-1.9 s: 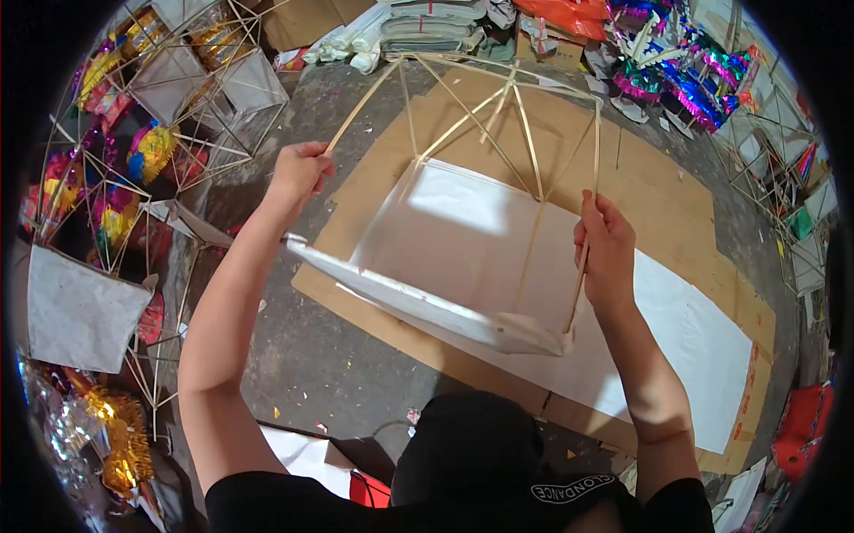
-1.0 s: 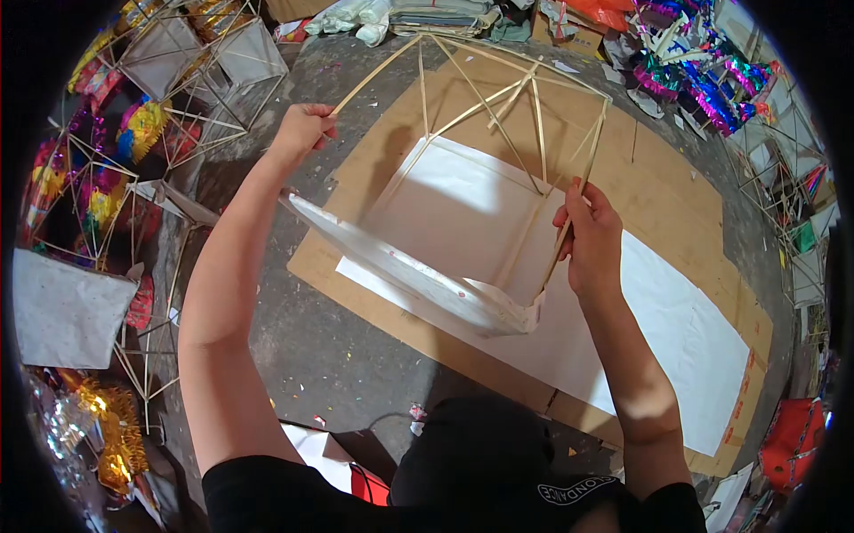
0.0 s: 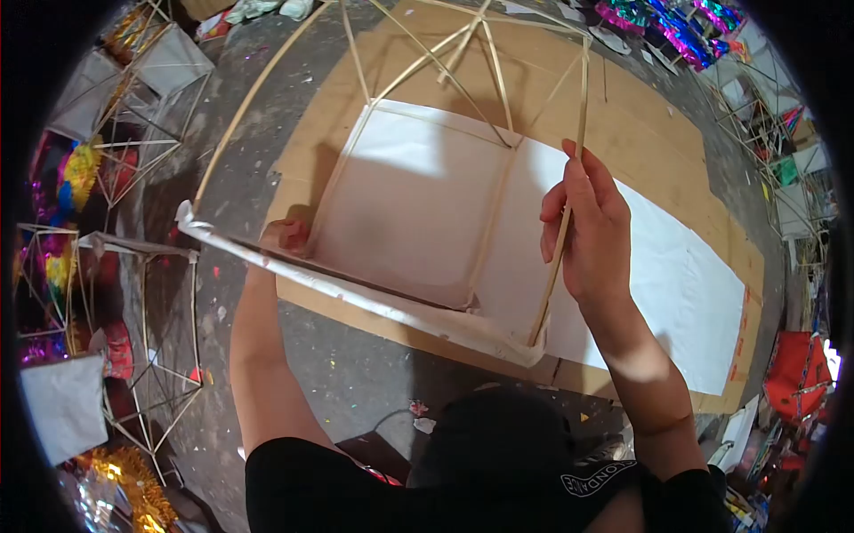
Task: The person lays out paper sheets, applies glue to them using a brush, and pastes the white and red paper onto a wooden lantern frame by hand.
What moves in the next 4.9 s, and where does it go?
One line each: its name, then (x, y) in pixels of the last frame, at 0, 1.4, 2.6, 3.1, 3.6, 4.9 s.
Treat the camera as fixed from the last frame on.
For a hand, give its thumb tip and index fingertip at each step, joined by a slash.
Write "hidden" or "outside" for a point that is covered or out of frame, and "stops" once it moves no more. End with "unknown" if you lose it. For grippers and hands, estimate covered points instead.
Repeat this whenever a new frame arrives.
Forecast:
wooden lantern frame: (407, 180) (520, 226) (651, 268) (658, 281) (696, 285) (691, 309)
red paper sheet with white back: (514, 233) (541, 259) (635, 278) (643, 292) (714, 328) (705, 323)
left hand: (299, 222)/(304, 224) (304, 205)/(304, 209) (573, 243)/(565, 208) (586, 249)/(566, 164) (803, 360)/(817, 316) (788, 386)/(797, 365)
right hand: (575, 159)/(558, 150) (652, 216)/(634, 198) (629, 291)/(629, 295) (738, 335)/(736, 338) (737, 356)/(733, 358) (710, 355)/(705, 355)

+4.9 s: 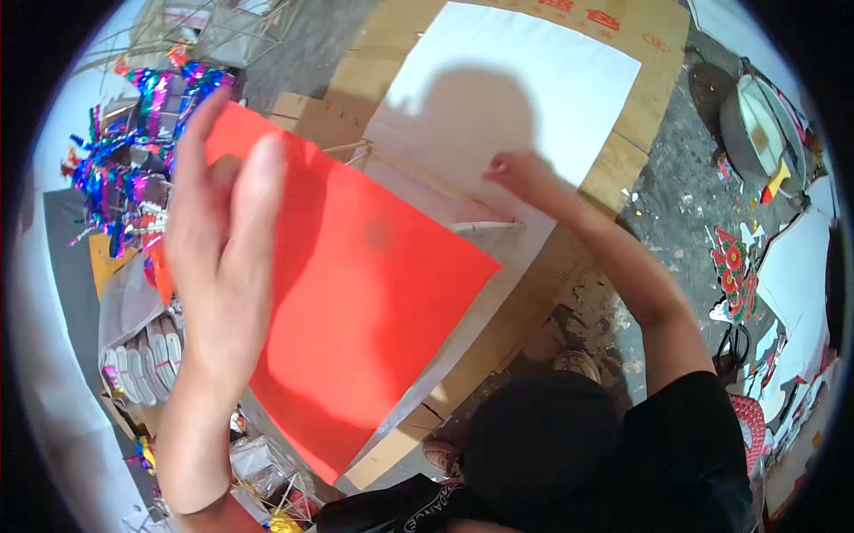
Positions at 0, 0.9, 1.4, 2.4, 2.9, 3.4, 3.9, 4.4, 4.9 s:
wooden lantern frame: (387, 253) (314, 379) (314, 379) (314, 379) (314, 379) (314, 379) (314, 379) (331, 348) (383, 237)
red paper sheet with white back: (374, 273) (299, 276) (309, 330) (321, 322) (315, 326) (315, 325) (317, 322) (310, 297) (330, 186)
left hand: (287, 153)/(240, 113) (337, 435)/(320, 413) (313, 479)/(306, 472) (332, 462)/(326, 464) (344, 464)/(328, 464) (330, 465)/(324, 464) (330, 460)/(322, 460) (334, 454)/(320, 457) (376, 461)/(325, 442)
right hand: (488, 173)/(497, 171) (426, 269)/(328, 246) (407, 338)/(342, 256) (402, 288)/(372, 258) (408, 275)/(372, 249) (419, 258)/(382, 235) (420, 267)/(376, 248) (432, 293)/(397, 272) (602, 67)/(568, 41)

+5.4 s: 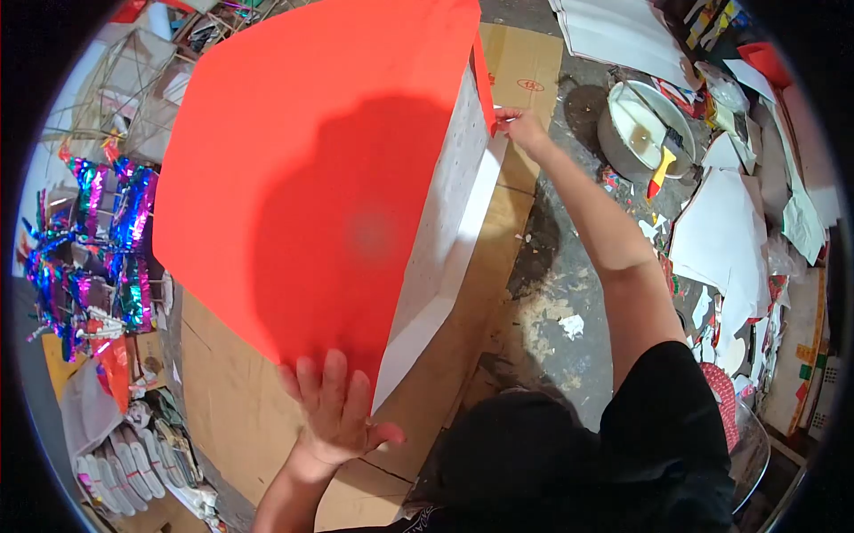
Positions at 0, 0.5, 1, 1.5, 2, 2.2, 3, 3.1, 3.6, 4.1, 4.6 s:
wooden lantern frame: (347, 220) (375, 160) (376, 139) (368, 166) (367, 186) (371, 181) (358, 201) stops
red paper sheet with white back: (314, 193) (322, 146) (311, 123) (307, 145) (296, 158) (297, 152) (293, 172) (293, 172) (301, 187) (307, 201) (308, 206)
left hand: (403, 438)/(357, 369) (437, 361)/(381, 276) (442, 352)/(387, 271) (440, 413)/(384, 284) (355, 334)/(371, 325) (357, 320)/(363, 298) (452, 356)/(455, 329) (451, 338)/(452, 309) (461, 299)/(455, 291) (446, 274)/(455, 270) (455, 268)/(460, 275)
right hand: (499, 123)/(487, 116) (506, 114)/(502, 104) (446, 56)/(474, 29) (401, 311)/(397, 261) (438, 322)/(437, 309) (436, 298)/(433, 289) (486, 272)/(487, 258) (489, 274)/(490, 260) (465, 253)/(470, 241) (460, 226)/(462, 231) (482, 214)/(484, 220)

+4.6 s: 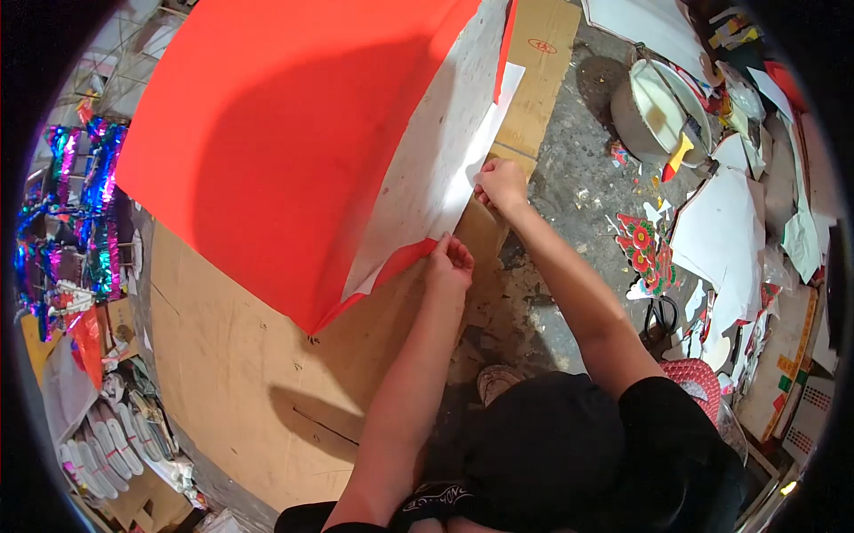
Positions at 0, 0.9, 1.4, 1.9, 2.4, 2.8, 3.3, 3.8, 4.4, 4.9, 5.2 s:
red paper sheet with white back: (280, 153) (282, 102) (273, 144) (274, 150) (277, 115) (272, 96) (275, 94) (276, 99) (276, 108) (294, 135) (286, 135)
glue brush with yellow and red handle: (682, 149) (691, 135) (511, 197) (486, 184) (633, 99) (682, 133) stops
left hand: (443, 231)/(448, 238) (433, 246)/(440, 250) (432, 255)/(438, 251) (434, 251)/(439, 251) (432, 244)/(436, 248) (431, 241)/(436, 244) (423, 240)/(426, 241) (442, 251)/(429, 236) (428, 299)/(421, 283) (335, 323)/(333, 315) (309, 353)/(281, 331)
right hand: (478, 173)/(480, 180) (685, 136)/(688, 132) (543, 180)/(532, 182) (502, 162)/(499, 170) (626, 106)/(635, 91) (652, 162)/(681, 130) (494, 136)/(498, 124) (487, 130)/(482, 107) (508, 135)/(508, 133) (511, 68)/(507, 76) (508, 69)/(511, 77)

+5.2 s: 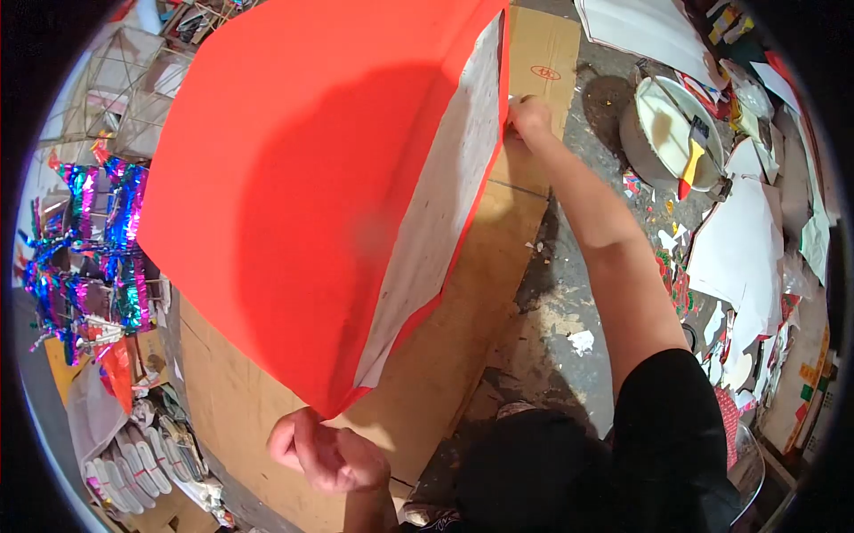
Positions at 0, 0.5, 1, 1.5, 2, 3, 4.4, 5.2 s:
wooden lantern frame: (347, 200) (313, 193) (134, 451) (180, 511) (202, 522) (216, 476) stops
red paper sheet with white back: (300, 187) (291, 172) (93, 259) (142, 406) (183, 456) (218, 447) (207, 485) (218, 453)
left hand: (331, 422)/(306, 407) (328, 425)/(300, 401) (237, 527)/(212, 521) outside outside (252, 532)/(218, 530) outside outside
right hand: (513, 103)/(517, 110) (504, 106)/(500, 106) (121, 335)/(118, 305) (172, 487)/(170, 487) outside (183, 411)/(192, 413) (254, 511)/(242, 506) (171, 460)/(167, 453)

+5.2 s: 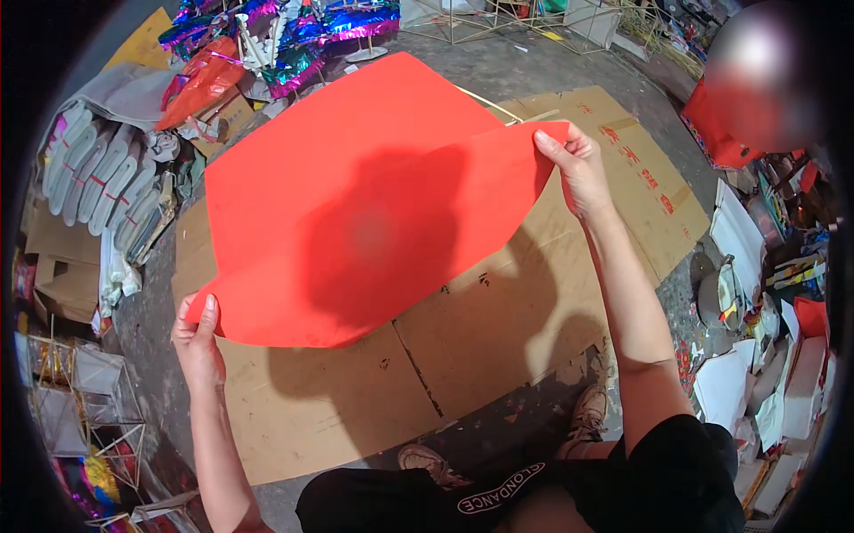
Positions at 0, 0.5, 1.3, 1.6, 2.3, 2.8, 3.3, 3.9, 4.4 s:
wooden lantern frame: (374, 207) (374, 207) (374, 207) (374, 207) (374, 207) (362, 209) (346, 219) (353, 208) (315, 217)
red paper sheet with white back: (374, 207) (367, 206) (363, 207) (364, 206) (360, 211) (358, 204) (357, 212) (349, 210) (301, 224)
left hand: (210, 299)/(212, 297) (215, 284)/(215, 283) (315, 313)/(296, 250) (332, 314)/(309, 240) (344, 303)/(309, 237) (404, 279)/(372, 200) (275, 344)/(242, 306) (234, 298)/(231, 314) (214, 342)/(210, 339)
right hand: (538, 135)/(533, 129) (507, 125)/(509, 131) (515, 129)/(522, 137) (488, 106)/(497, 119) (496, 119)/(498, 109) (512, 134)/(506, 112) (508, 132)/(505, 114) (511, 144)/(510, 131) (473, 142)/(471, 142)

